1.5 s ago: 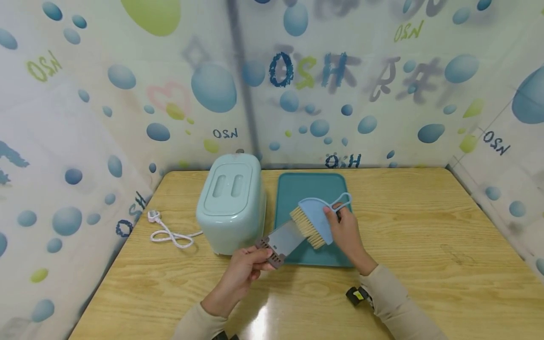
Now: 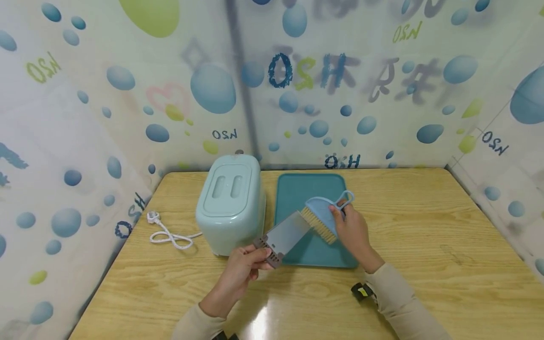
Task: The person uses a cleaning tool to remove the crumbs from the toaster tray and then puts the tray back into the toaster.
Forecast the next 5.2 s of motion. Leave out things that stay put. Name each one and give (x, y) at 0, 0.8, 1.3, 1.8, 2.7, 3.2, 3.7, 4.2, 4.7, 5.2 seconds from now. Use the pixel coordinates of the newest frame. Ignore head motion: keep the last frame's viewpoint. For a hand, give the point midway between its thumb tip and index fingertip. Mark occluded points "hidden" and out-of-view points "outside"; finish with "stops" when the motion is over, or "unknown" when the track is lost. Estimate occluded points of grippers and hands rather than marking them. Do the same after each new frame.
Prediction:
small light blue hand brush: (323, 217) (331, 220) (339, 224) (344, 224) (363, 216) (382, 217) (386, 222) (389, 226) (390, 230) (389, 231)
right hand: (328, 207) (335, 208) (344, 211) (352, 211) (373, 205) (391, 207) (393, 212) (418, 210) (420, 225) (422, 225)

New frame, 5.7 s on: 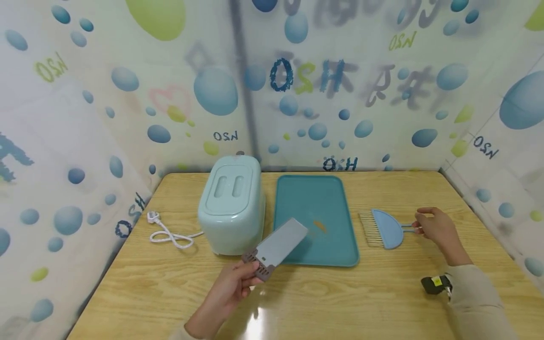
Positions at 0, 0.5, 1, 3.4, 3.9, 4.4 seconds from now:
gray metal crumb tray: (278, 246) (270, 258) (260, 264) hidden hidden (226, 282)
left hand: (258, 264) (249, 278) (238, 286) unknown
right hand: (413, 211) (379, 191) (336, 181) (239, 214) stops

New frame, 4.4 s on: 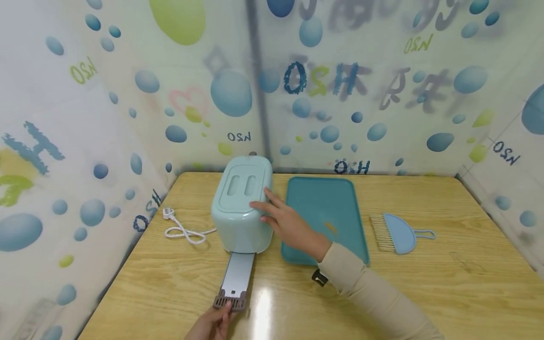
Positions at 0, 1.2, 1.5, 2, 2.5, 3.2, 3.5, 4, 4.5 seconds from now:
gray metal crumb tray: (236, 279) (239, 268) (242, 263) (243, 259) (243, 256) stops
left hand: (226, 301) (227, 281) (233, 270) (235, 261) (237, 257) (240, 260) (241, 261) (244, 256) (243, 256)
right hand: (252, 213) (251, 212) (252, 212) (252, 212) (245, 218) (240, 216) stops

